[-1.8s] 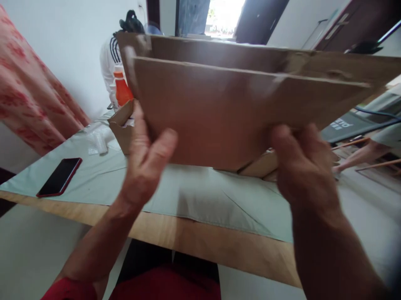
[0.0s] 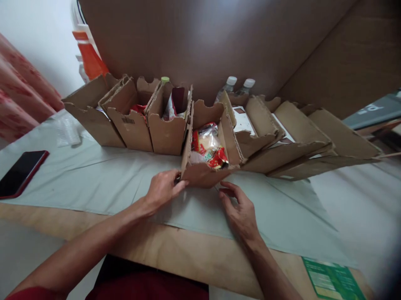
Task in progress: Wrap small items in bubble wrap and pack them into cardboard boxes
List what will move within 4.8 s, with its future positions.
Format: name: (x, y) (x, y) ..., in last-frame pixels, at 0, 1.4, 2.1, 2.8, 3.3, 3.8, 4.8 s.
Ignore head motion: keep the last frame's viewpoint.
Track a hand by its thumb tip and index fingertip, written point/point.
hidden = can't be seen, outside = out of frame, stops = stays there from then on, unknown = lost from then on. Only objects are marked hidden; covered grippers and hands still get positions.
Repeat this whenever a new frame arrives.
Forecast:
cardboard box with red and yellow snack bag: (208, 152) (210, 108) stops
cardboard box with white and maroon pouch: (170, 122) (167, 168) (200, 177) (207, 153) stops
clear bubble wrap sheet: (69, 133) (69, 133) (69, 133) (69, 133) (69, 133) (80, 159) (180, 209)
left hand: (185, 181)/(183, 177) (123, 208)/(130, 196) (159, 198)/(158, 187) (152, 206)/(154, 180) (142, 223)/(149, 209) (123, 214)/(131, 197) (154, 197)/(151, 203)
right hand: (221, 192)/(220, 187) (185, 205)/(176, 201) (218, 209)/(220, 198) unknown

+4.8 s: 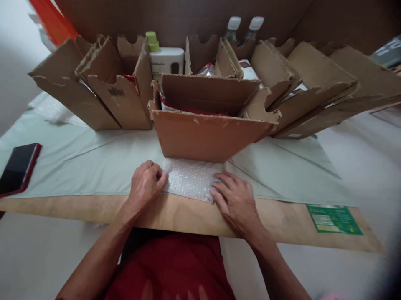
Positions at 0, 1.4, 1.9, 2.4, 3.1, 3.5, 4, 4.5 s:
clear bubble wrap sheet: (190, 180) (182, 183) (178, 181) (177, 182) (149, 181) (143, 182) (142, 173) (142, 179)
left hand: (162, 173)/(160, 179) (143, 178)/(142, 166) (161, 179)/(166, 179) (148, 179)/(145, 173) (135, 152)/(135, 139) (132, 221)/(141, 205) (134, 186)/(134, 173) (132, 189)/(135, 180)
right hand: (209, 189)/(207, 187) (220, 177)/(225, 163) (192, 190)/(186, 178) (203, 173)/(203, 170) (162, 203)/(157, 183) (161, 194)/(158, 192) (160, 191)/(148, 186) (154, 185)/(148, 179)

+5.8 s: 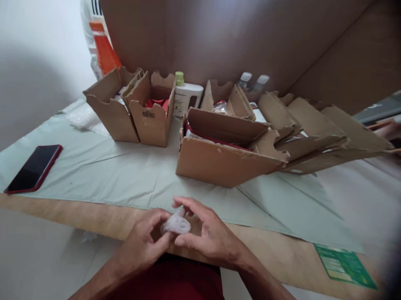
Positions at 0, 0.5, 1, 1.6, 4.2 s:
cardboard box with white and maroon pouch: (224, 152) (224, 152) (229, 156) (223, 155) (287, 156)
clear bubble wrap sheet: (176, 223) (302, 182) (277, 99) (217, 131) (207, 148)
left hand: (169, 226)/(173, 225) (203, 156)/(211, 143) (196, 168)/(206, 167) (192, 171)/(205, 169) (214, 183)/(191, 130)
right hand: (173, 238)/(170, 203) (311, 194)/(312, 184) (286, 116)/(282, 114) (228, 135)/(232, 144) (314, 231)/(295, 180)

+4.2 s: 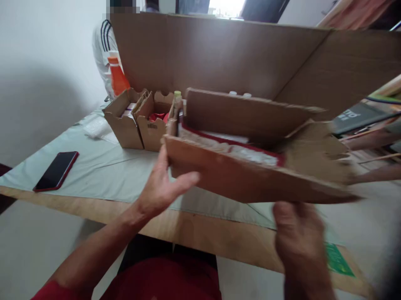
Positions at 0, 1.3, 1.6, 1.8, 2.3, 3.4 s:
cardboard box with white and maroon pouch: (241, 154) (200, 159) (196, 156) (191, 147) (188, 127) (182, 116)
left hand: (198, 171)/(184, 138) (192, 200)/(178, 164) unknown
right hand: (259, 200)/(255, 172) (210, 189)/(210, 191) (205, 190)/(204, 192) (200, 180)/(198, 178) (197, 181)/(192, 177) (168, 139)/(167, 121)

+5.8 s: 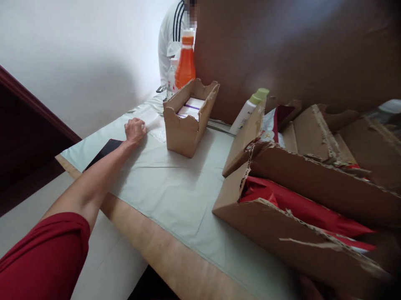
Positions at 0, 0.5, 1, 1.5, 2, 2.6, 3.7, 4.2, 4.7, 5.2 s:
clear bubble wrap sheet: (144, 122) (128, 166) outside outside hidden outside outside outside (173, 287) (179, 268)
left hand: (148, 124)/(147, 123) (119, 169)/(121, 175) outside outside outside (197, 244)/(204, 217) (189, 240)/(194, 237) outside (141, 293)/(158, 260) (159, 261)/(163, 237)

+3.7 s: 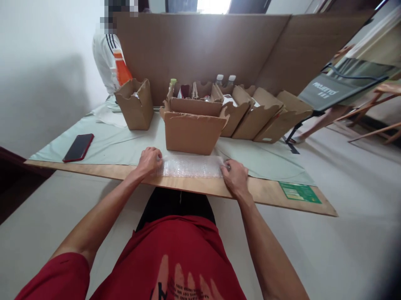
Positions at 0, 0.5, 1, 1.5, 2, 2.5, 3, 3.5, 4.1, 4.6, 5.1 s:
clear bubble wrap sheet: (190, 166) (156, 177) (152, 159) (154, 158) (151, 157) (150, 160) (152, 164) (152, 164) (157, 164) (154, 182) (169, 191)
left hand: (159, 161)/(162, 159) (138, 188)/(142, 184) (138, 178)/(144, 168) (144, 170)/(144, 164) (143, 174)/(141, 163) (140, 172)/(142, 166) (141, 180)/(144, 173) (144, 177)/(144, 168) (142, 170)/(140, 165) (154, 188)/(155, 179) (169, 201)/(172, 191)
right hand: (223, 166)/(223, 166) (162, 141)/(159, 139) (169, 183)/(163, 161) (166, 171)/(165, 162) (159, 179)/(154, 176) (162, 169)/(159, 164) (160, 176)/(155, 173) (159, 178)/(155, 172) (163, 175)/(159, 169) (162, 186)/(162, 179) (173, 185)/(174, 176)

